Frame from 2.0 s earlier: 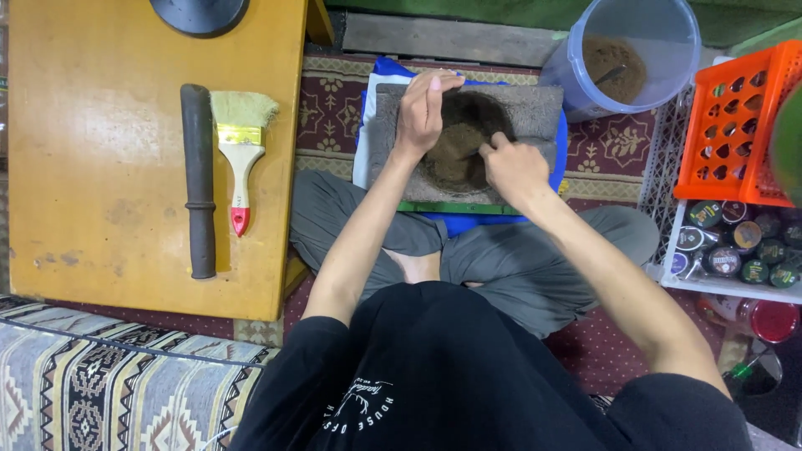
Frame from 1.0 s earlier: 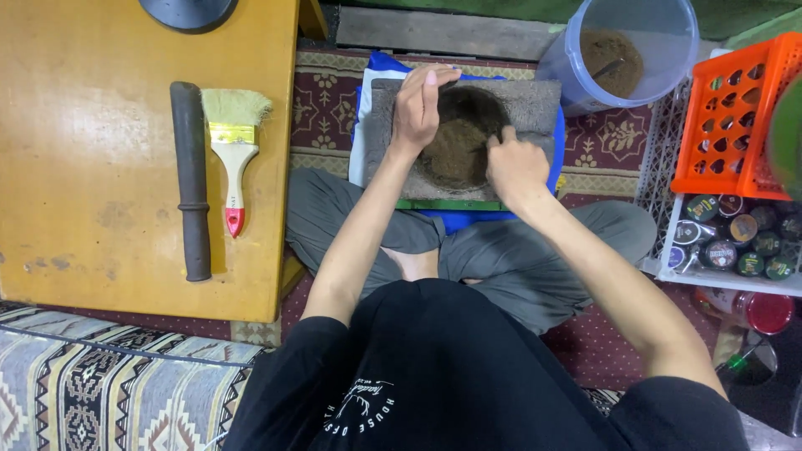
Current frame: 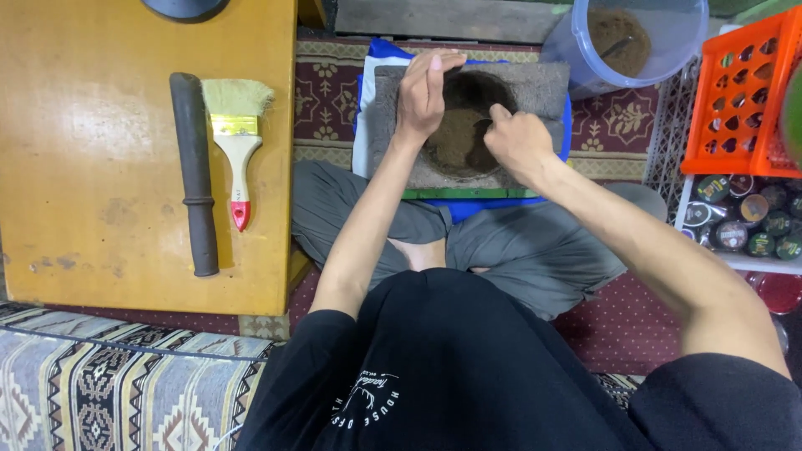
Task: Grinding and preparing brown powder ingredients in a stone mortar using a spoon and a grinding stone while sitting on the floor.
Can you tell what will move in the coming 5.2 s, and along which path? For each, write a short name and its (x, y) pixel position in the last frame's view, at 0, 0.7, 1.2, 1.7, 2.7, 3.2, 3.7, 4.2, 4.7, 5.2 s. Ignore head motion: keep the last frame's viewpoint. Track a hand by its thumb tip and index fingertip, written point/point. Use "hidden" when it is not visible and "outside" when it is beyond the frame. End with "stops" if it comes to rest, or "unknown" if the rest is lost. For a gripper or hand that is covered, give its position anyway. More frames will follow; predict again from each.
shiny metal spoon: hidden (479, 144) (482, 144) (487, 139) (498, 130) (496, 122) (526, 116) (607, 121) (784, 134) outside
left hand: (439, 63)/(464, 62) (439, 70)/(466, 68) (442, 69)/(469, 68) (445, 70)/(476, 63) (406, 89)/(456, 65) (424, 88)/(477, 62) (452, 78)/(508, 52) (531, 73)/(602, 54) (723, 62)/outside outside
right hand: (501, 135)/(505, 135) (500, 158)/(506, 155) (503, 149)/(499, 148) (510, 146)/(505, 144) (525, 134)/(517, 128) (525, 128)/(516, 122) (558, 122)/(549, 118) (647, 141)/(629, 127) outside/(801, 154) outside

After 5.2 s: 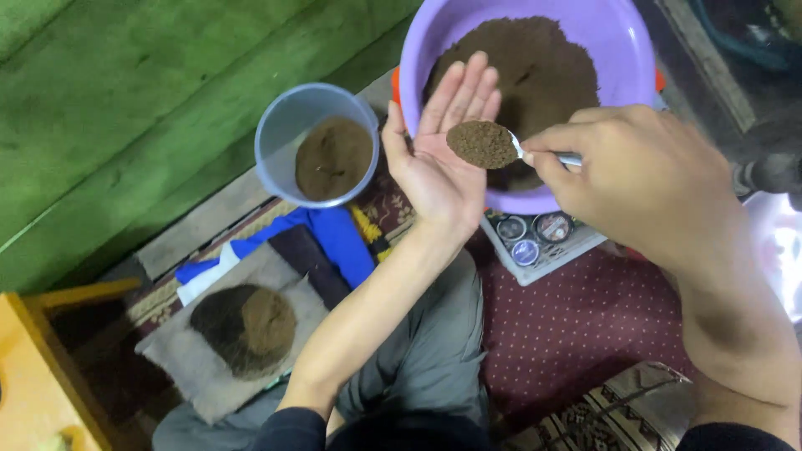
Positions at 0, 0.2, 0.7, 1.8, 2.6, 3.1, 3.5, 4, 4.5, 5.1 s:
shiny metal spoon: (514, 149) (531, 107) (562, 66) (552, 85) (314, 255) (232, 296) (234, 310) (245, 305) (238, 297) (231, 294)
left hand: (391, 108)/(461, 64) (395, 82)/(455, 26) (421, 51)/(459, 9) (447, 32)/outside (165, 282)/(215, 229) (142, 339)/(184, 298) (148, 326)/(190, 292) (154, 316)/(191, 288) stops
right hand: (549, 156)/(535, 150) (572, 115)/(551, 115) (603, 78)/(588, 78) (583, 106)/(571, 91) (346, 267)/(340, 247) (251, 292)/(244, 282) (254, 294)/(230, 290) (262, 291)/(249, 291) (255, 281)/(245, 282) (234, 281)/(227, 275)

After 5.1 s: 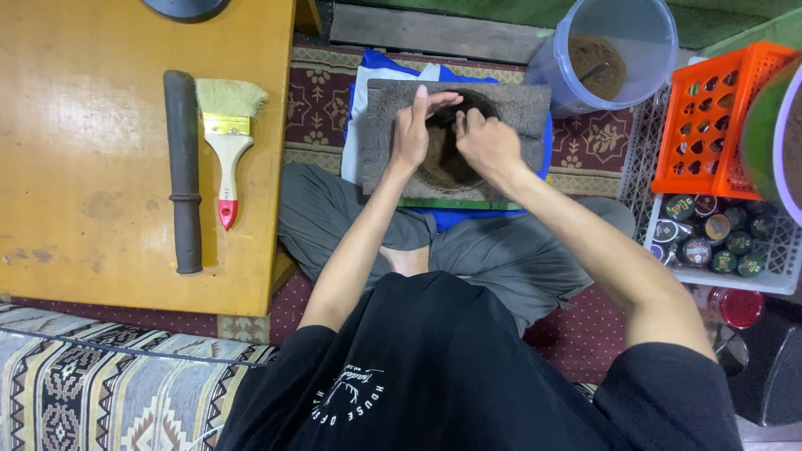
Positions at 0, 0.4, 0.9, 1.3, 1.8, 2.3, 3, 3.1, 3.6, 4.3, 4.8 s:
left hand: (418, 89)/(457, 96) (417, 88)/(458, 94) (417, 90)/(459, 94) (417, 88)/(461, 94) (418, 89)/(462, 96) (422, 89)/(463, 97) (426, 86)/(467, 93) (423, 85)/(465, 91) (470, 131)/(484, 87) (461, 139)/(476, 117) (464, 134)/(480, 110)
right hand: (468, 121)/(464, 111) (489, 148)/(483, 130) (478, 149)/(481, 139) (480, 160)/(480, 153) (471, 149)/(478, 126) (474, 139)/(478, 118) (465, 134)/(460, 131) (458, 137)/(457, 129) (484, 127)/(475, 106) (527, 109)/(553, 77) (524, 107)/(549, 77)

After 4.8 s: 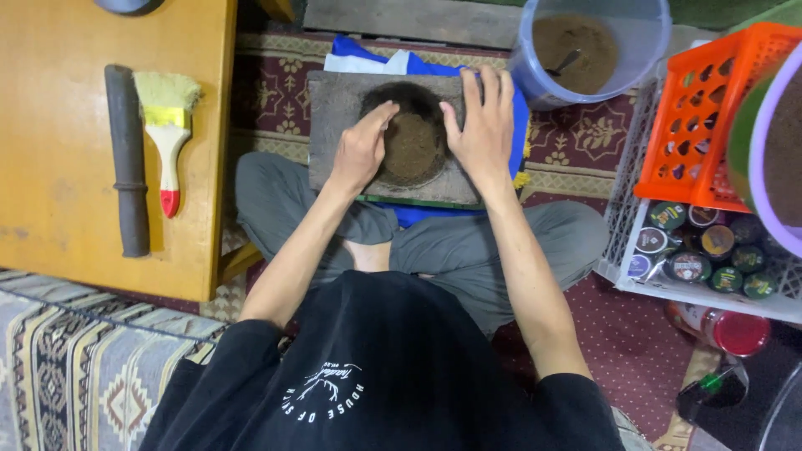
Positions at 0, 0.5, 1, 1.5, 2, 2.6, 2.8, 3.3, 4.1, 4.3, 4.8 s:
dark metal spoon: (563, 64) (563, 64) (563, 64) (563, 64) (563, 64) (563, 64) (563, 64) (563, 64) (556, 82) (571, 72) (577, 46)
left hand: (383, 131)/(394, 106) (371, 126)/(391, 108) (376, 112)/(381, 97) (398, 133)/(382, 104) (593, 64)/(630, 18) outside outside outside outside/(580, 8) outside/(580, 6) outside
right hand: (444, 103)/(465, 72) (449, 97)/(462, 69) (410, 128)/(408, 120) (429, 125)/(411, 117) (571, 52)/(532, 43) (635, 15)/(627, 6) (627, 14)/(628, 1) (626, 34)/(631, 14) (591, 59)/(593, 57) (610, 55)/(611, 56) (636, 45)/(652, 37)

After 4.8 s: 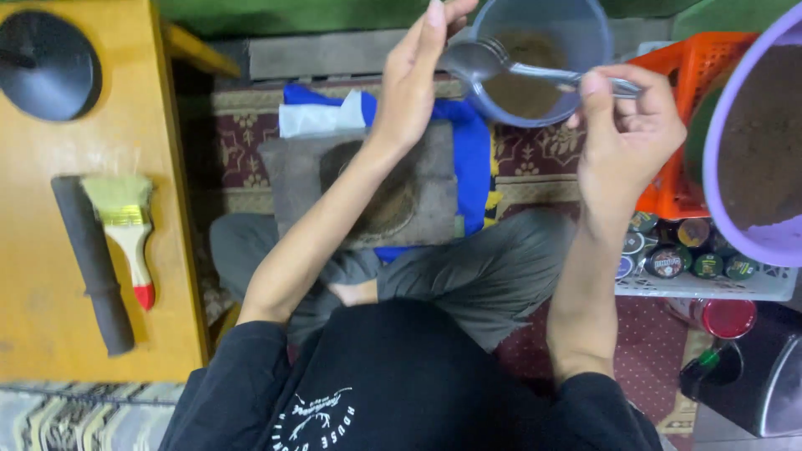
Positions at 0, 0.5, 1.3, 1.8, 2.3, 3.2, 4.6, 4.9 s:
dark metal spoon: (533, 70) (404, 169) (412, 181) (420, 181) (415, 188) (394, 153) (397, 175) (394, 154)
left hand: (431, 25)/(474, 3) (323, 211)/(302, 198) (297, 201)/(308, 188) (318, 195)/(330, 183) (298, 191)/(306, 175) (317, 184)/(328, 168) (327, 188)/(344, 176) (326, 210)/(347, 197)
right hand: (590, 82)/(606, 74) (408, 171)/(409, 170) (435, 198)/(424, 189) (438, 186)/(430, 183) (435, 196)/(417, 184) (405, 182)/(395, 161) (403, 198)/(402, 183) (401, 175)/(400, 157)

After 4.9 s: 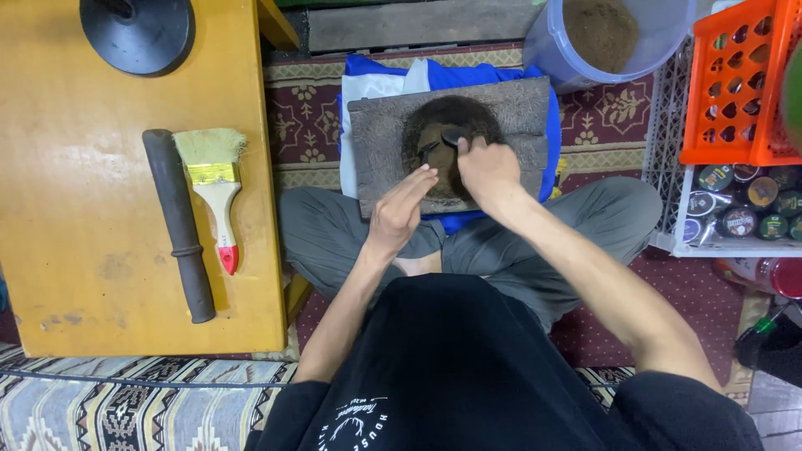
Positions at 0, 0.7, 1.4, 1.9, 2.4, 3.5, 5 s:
dark metal spoon: (455, 140) (456, 133) (455, 156) (466, 157) (458, 126) (458, 135) hidden
left hand: (420, 188)/(438, 175) (417, 184)/(434, 171) (425, 193)/(437, 180) (431, 189)/(444, 177) (429, 176)/(442, 161) (409, 178)/(419, 164) (414, 177)/(423, 162)
right hand: (472, 158)/(467, 141) (476, 158)/(465, 135) (468, 179)/(462, 161) (477, 178)/(476, 160) (474, 145)/(474, 124) (471, 154)/(470, 133) (484, 176)/(490, 176)

